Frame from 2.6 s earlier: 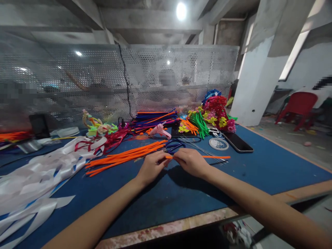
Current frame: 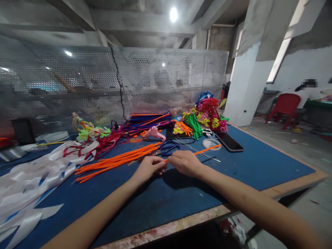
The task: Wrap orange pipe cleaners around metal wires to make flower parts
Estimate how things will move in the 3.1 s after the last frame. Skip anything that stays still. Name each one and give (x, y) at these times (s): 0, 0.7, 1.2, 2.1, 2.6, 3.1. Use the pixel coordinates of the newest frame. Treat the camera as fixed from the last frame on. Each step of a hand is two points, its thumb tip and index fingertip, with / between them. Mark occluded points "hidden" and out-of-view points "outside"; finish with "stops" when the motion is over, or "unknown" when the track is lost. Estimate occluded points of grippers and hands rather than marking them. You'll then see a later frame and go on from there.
left hand: (168, 163)/(166, 168) (168, 160)/(166, 159) (164, 155)/(165, 160) (169, 163)/(167, 169) (168, 165)/(166, 171) (168, 160)/(167, 161)

